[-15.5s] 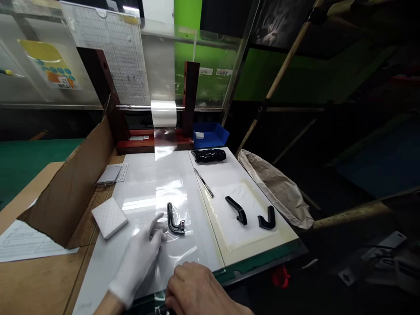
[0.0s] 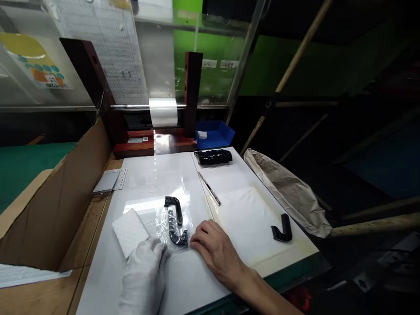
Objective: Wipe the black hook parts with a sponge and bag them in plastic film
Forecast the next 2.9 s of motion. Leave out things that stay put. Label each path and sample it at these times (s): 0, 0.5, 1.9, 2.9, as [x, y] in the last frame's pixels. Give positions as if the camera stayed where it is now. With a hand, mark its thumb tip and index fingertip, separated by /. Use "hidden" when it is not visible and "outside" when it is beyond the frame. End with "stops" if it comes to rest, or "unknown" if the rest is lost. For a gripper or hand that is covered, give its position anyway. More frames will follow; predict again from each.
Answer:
clear plastic film: [173, 223] [179, 254] stops
slim metal knife: [209, 188] [209, 188] [189, 183] [229, 195]
left hand: [162, 246]/[163, 248] [172, 295]/[175, 277] [165, 203]/[161, 177] [169, 209]/[169, 205]
right hand: [195, 244]/[192, 246] [202, 246]/[202, 248] [190, 185]/[191, 183] [189, 203]/[187, 202]

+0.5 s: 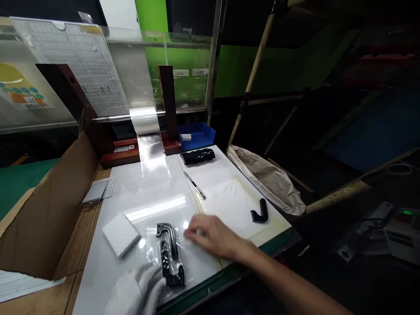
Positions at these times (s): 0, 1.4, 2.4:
slim metal knife: [194, 185] [174, 183] [205, 188]
left hand: [161, 281]/[164, 267] [153, 204]/[148, 181] [153, 207]/[155, 205]
right hand: [184, 235]/[186, 237] [175, 184]/[177, 183] [171, 199]/[170, 199]

